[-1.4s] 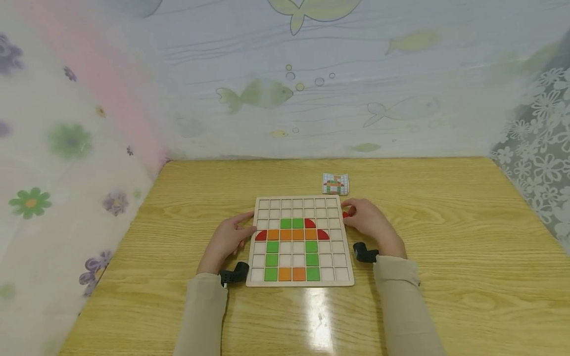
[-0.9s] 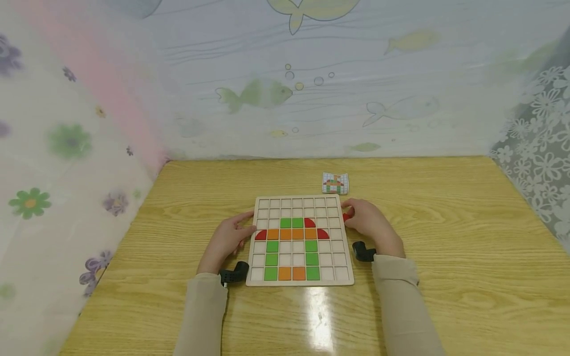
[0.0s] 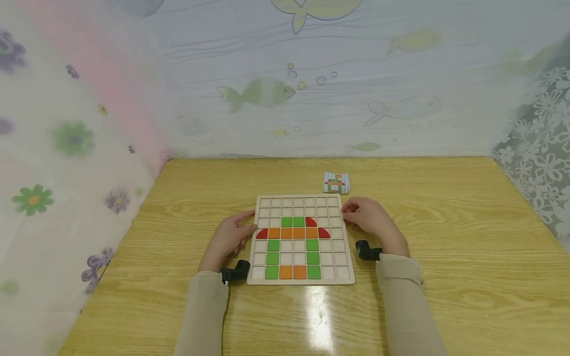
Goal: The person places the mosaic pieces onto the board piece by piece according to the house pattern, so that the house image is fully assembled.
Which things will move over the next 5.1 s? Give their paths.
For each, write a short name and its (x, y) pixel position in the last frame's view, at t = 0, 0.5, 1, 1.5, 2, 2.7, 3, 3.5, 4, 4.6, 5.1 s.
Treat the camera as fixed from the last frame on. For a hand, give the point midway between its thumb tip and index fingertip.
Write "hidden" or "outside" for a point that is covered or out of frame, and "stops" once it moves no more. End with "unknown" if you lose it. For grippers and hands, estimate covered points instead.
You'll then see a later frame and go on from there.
red quarter-circle tile: (345, 213) (334, 217) (321, 221) (309, 223) (301, 224) (291, 221) (280, 217) (274, 218) stops
right hand: (340, 214) (330, 214) (319, 217) (308, 220) (300, 221) (288, 217) (278, 214) (273, 216) stops

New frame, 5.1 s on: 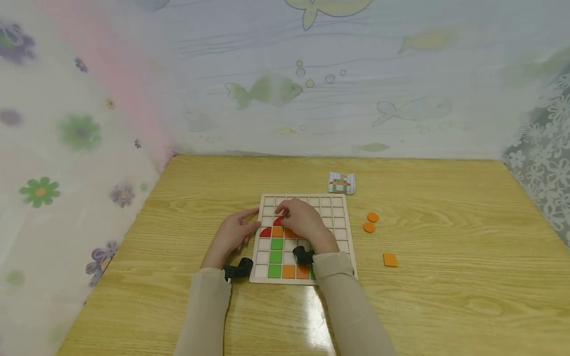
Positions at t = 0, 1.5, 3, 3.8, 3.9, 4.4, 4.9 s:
orange square tile: (390, 260) (390, 260) (390, 260) (389, 258) (388, 255) (391, 249) (382, 236)
right hand: (277, 218) (312, 220) (392, 244) (383, 255) (383, 254) (386, 248) (373, 238)

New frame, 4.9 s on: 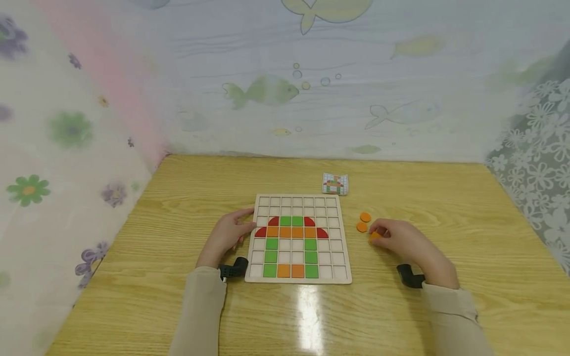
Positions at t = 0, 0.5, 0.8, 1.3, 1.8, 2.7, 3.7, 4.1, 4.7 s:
orange square tile: (375, 235) (352, 230) (345, 226) (323, 224) (309, 216) (298, 210) stops
right hand: (366, 237) (346, 229) (335, 222) (318, 219) (303, 212) (296, 206) (296, 205) (296, 205) (303, 202)

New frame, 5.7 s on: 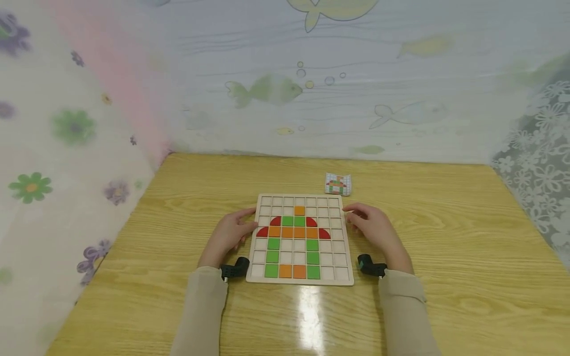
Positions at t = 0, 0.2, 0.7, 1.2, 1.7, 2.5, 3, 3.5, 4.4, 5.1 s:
orange round tile: hidden hidden (363, 228) (365, 228) (363, 222) (348, 216) (334, 210) (325, 205) (306, 200) (300, 201)
right hand: (343, 212) (350, 212) (358, 222) (360, 227) (360, 221) (342, 213) (329, 208) (323, 204) (303, 198) (297, 199)

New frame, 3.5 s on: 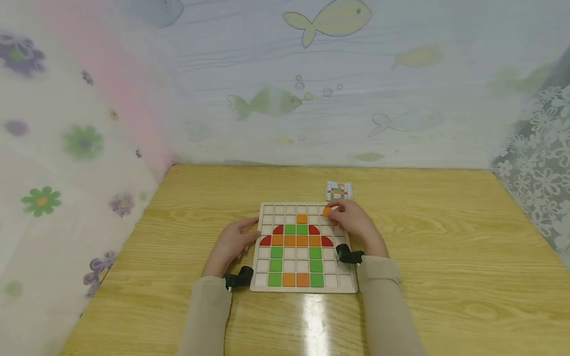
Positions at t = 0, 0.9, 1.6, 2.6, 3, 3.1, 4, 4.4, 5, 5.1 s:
orange round tile: (327, 212) (308, 207) (302, 209) stops
right hand: (324, 211) (305, 205) (299, 206) (300, 205) (313, 206) (316, 207) (347, 213) (362, 214) (363, 220) (363, 221)

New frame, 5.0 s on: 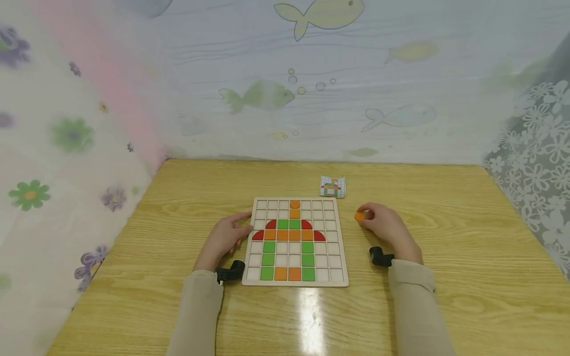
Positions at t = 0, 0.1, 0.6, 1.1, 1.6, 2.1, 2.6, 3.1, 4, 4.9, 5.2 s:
orange round tile: (360, 217) (360, 216) (361, 217) (361, 214) (357, 214) (342, 212) (332, 214) (325, 215) (314, 209) (306, 204) (306, 204)
right hand: (356, 216) (356, 216) (357, 216) (355, 214) (354, 213) (339, 210) (328, 213) (321, 214) (310, 208) (304, 201) (303, 201)

